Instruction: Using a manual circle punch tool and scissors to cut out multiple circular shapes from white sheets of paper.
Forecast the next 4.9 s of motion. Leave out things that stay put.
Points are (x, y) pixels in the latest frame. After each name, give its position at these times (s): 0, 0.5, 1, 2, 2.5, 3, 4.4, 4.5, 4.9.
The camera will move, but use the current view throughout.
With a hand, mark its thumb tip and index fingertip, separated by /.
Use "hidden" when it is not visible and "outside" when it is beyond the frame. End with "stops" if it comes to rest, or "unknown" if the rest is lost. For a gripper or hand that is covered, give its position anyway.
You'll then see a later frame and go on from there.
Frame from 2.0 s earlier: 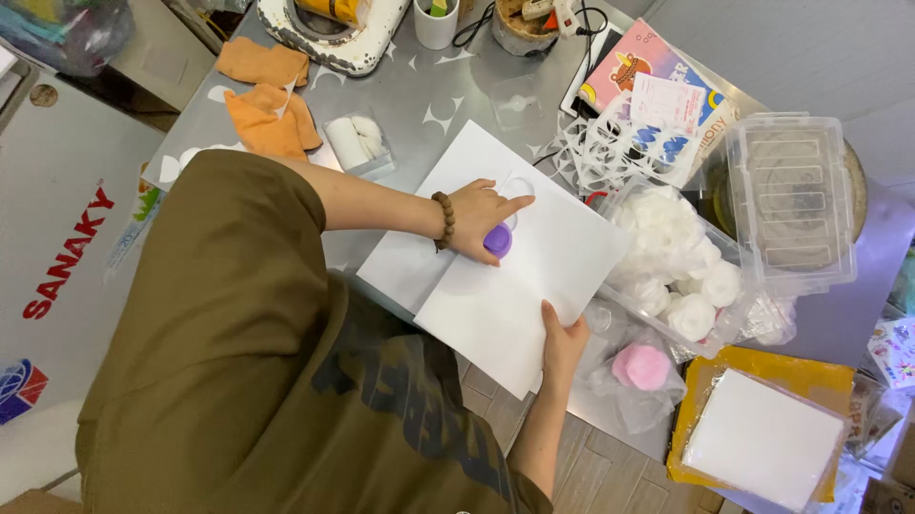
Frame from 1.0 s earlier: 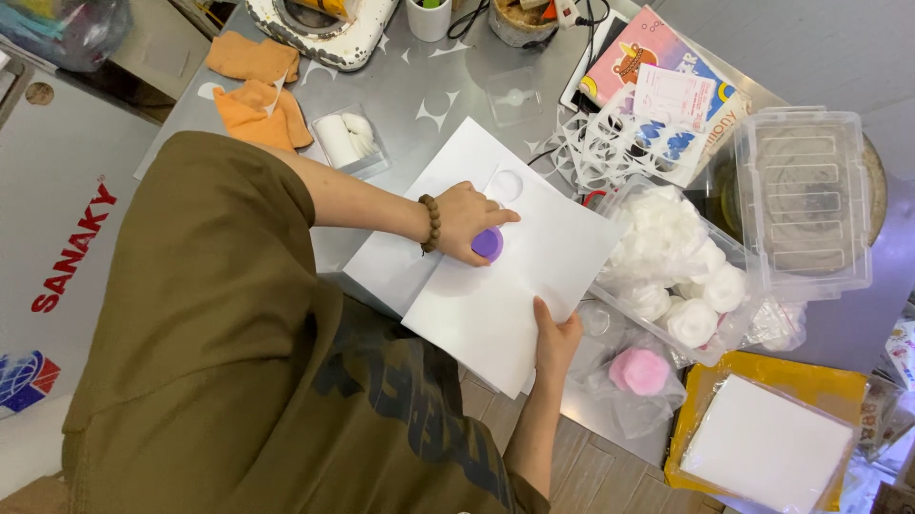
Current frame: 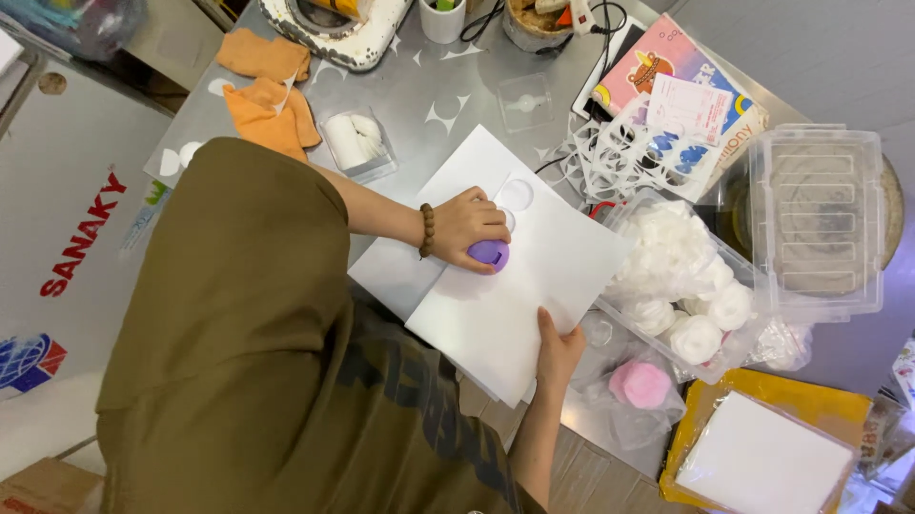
white paper sheet with punched holes: (518, 286) (542, 279) (538, 274) (537, 269) (547, 264) (559, 260) stops
left hand: (491, 272)/(500, 243) (481, 284)/(536, 217) (479, 280)/(532, 229) (485, 278)/(503, 247) (487, 274)/(537, 225) (479, 286)/(536, 233) (479, 273)/(525, 239) (480, 273)/(523, 240) (484, 279)/(503, 247)
right hand: (543, 310)/(547, 304) (559, 302)/(569, 297) (557, 294)/(565, 288) (556, 293)/(563, 286) (566, 290)/(574, 283) (576, 283)/(584, 278) (578, 273)/(585, 272) stops

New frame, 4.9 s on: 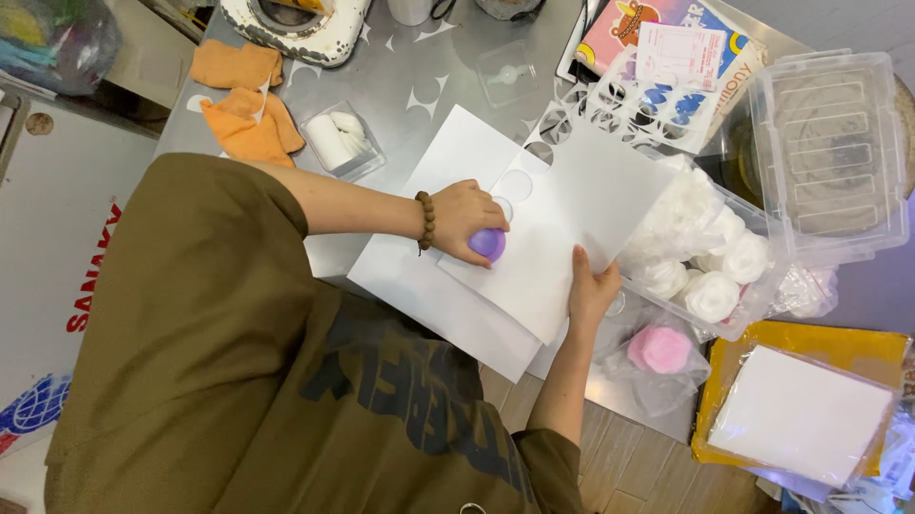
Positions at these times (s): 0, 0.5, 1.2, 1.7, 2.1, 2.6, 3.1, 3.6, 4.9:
purple circle punch: (488, 244) (483, 248) (483, 244) (475, 253) (480, 253) (460, 269) (447, 233) (449, 191) (451, 206)
white paper sheet with punched holes: (560, 231) (558, 240) (563, 286) (561, 293) (560, 295) (646, 346) (647, 355) (644, 339) (617, 316)
left hand: (485, 266)/(500, 231) (487, 270)/(523, 226) (485, 266)/(486, 200) (482, 274)/(476, 228) (486, 278)/(479, 243) (462, 304)/(454, 243) (442, 220)/(434, 210) (446, 189)/(434, 163) (326, 138)/(327, 126)
right hand: (579, 248)/(586, 246) (577, 261)/(586, 255) (564, 319)/(578, 314) (558, 329)/(570, 324) (560, 333)/(574, 327) (623, 384)/(634, 382) (623, 390)/(637, 387) (614, 375)/(628, 370) (591, 348)/(612, 343)

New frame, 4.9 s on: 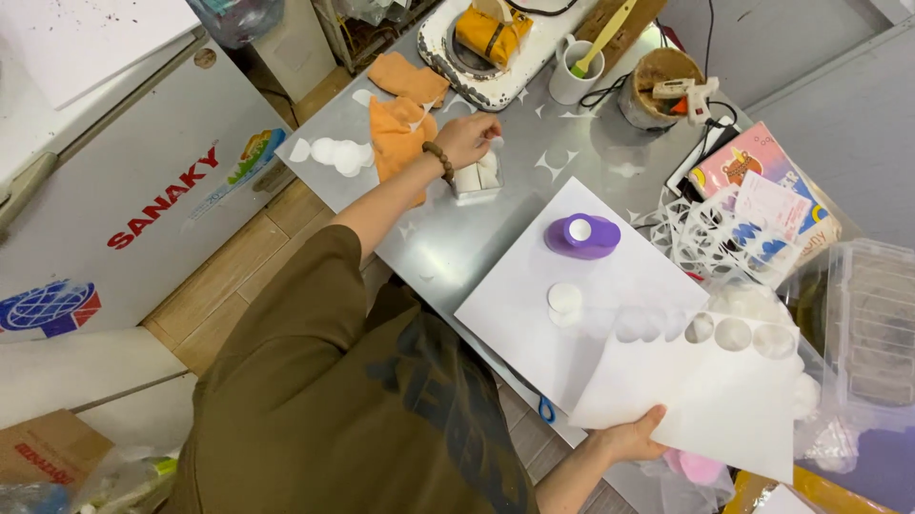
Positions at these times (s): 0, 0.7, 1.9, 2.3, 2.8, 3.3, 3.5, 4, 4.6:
white paper sheet with punched holes: (693, 385) (701, 385) (709, 372) (658, 389) (593, 358) (590, 354) (596, 349) (676, 374) (668, 387)
left hand: (487, 141)/(493, 132) (479, 148)/(489, 146) (612, 371)/(614, 347) (573, 314)/(581, 305) (534, 309)/(543, 292) (536, 296)/(535, 281) (545, 291)/(540, 272) (584, 312)/(585, 294) (599, 294)/(624, 288)
right hand: (660, 407)/(679, 410) (670, 404)/(683, 409) (672, 400)/(679, 399) outside/(758, 488) (610, 412)/(631, 407) (602, 402)/(620, 395) (612, 399)/(625, 394) (591, 466)/(623, 394) (603, 391)/(595, 388)

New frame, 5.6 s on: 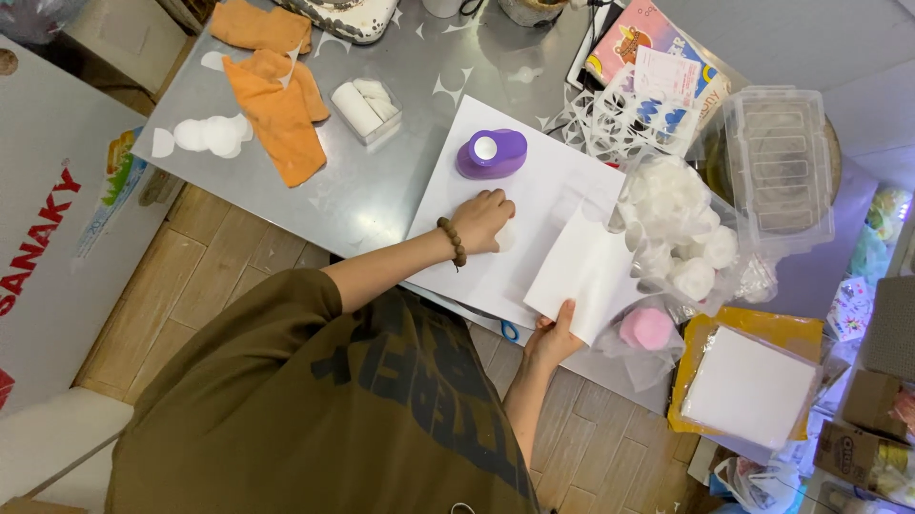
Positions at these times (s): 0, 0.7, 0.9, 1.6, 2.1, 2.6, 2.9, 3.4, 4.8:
purple circle punch: (492, 154) (492, 154) (492, 154) (492, 154) (493, 151) (498, 208) (509, 219) (510, 217) (528, 197)
white paper sheet with punched holes: (589, 274) (568, 262) (563, 261) (553, 260) (565, 220) (550, 258) (547, 253) (542, 256) (553, 241)
small stack of white paper circles: (505, 236) (503, 255) (480, 243) (408, 203) (363, 179) stops
left hand: (497, 246)/(507, 214) (488, 250)/(503, 239) (476, 240)/(490, 230) (369, 185)/(378, 175) (501, 167)/(495, 117) (487, 226)/(510, 193) (501, 237)/(511, 201) (501, 236)/(520, 194) (529, 223)/(567, 143)
right hand: (572, 300)/(571, 298) (562, 292)/(560, 290) (558, 293)/(554, 292) (544, 285)/(540, 289) (540, 227)/(545, 227) (515, 276)/(517, 273) (507, 273)/(507, 274) (499, 275)/(496, 277) (509, 261)/(506, 263)

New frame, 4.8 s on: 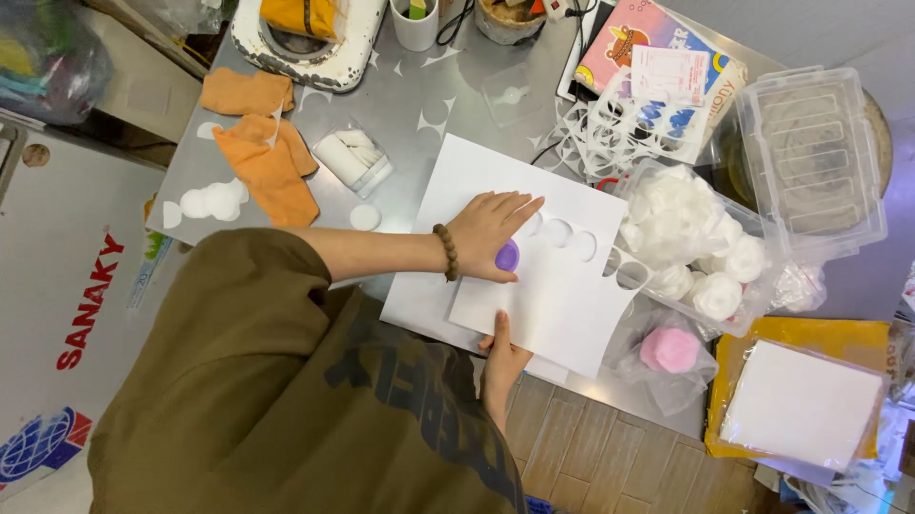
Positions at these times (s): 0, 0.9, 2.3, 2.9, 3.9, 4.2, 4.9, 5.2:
purple circle punch: (506, 256) (505, 258) (499, 264) (495, 265) (503, 263) (501, 261) (462, 258) (450, 237)
white paper sheet with punched holes: (549, 286) (559, 260) (567, 255) (569, 254) (573, 257) (572, 253) (633, 302) (634, 302)
left hand: (514, 278)/(539, 198) (508, 280)/(526, 201) (503, 296)/(532, 214) (515, 273)/(525, 206) (509, 285)/(519, 240) (510, 283)/(520, 235) (459, 267)/(460, 237) (444, 234)/(439, 211)
right hand: (502, 312)/(501, 312) (507, 286)/(504, 286) (543, 298)/(540, 295) (552, 298)/(547, 295) (546, 294)/(540, 290) (546, 295)/(539, 292) (562, 325)/(549, 321) (561, 321)/(544, 320)

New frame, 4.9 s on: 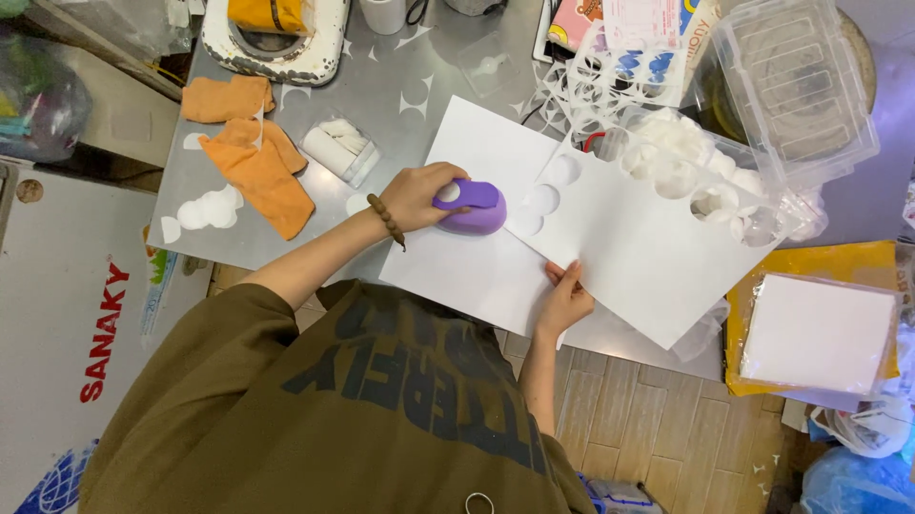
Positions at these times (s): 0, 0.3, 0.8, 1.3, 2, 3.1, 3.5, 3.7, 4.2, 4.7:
purple circle punch: (470, 206) (456, 189) (463, 163) stops
white paper sheet with punched holes: (646, 228) (648, 228) (651, 223) (657, 234) (647, 224) (630, 222) (624, 222) (626, 222) (648, 223) (625, 224)
small stack of white paper circles: hidden (483, 219) (483, 219) (490, 219) (491, 220) (488, 222) (488, 222) (488, 222) (491, 236) (495, 250)
left hand: (469, 212)/(466, 181) (449, 181)/(441, 161) (469, 173)/(456, 145) (486, 226)/(484, 203) (476, 230)/(473, 208) (329, 120)/(318, 115) (333, 130)/(325, 122) (326, 126)/(325, 127) (497, 239)/(486, 208) (489, 243)/(495, 222)

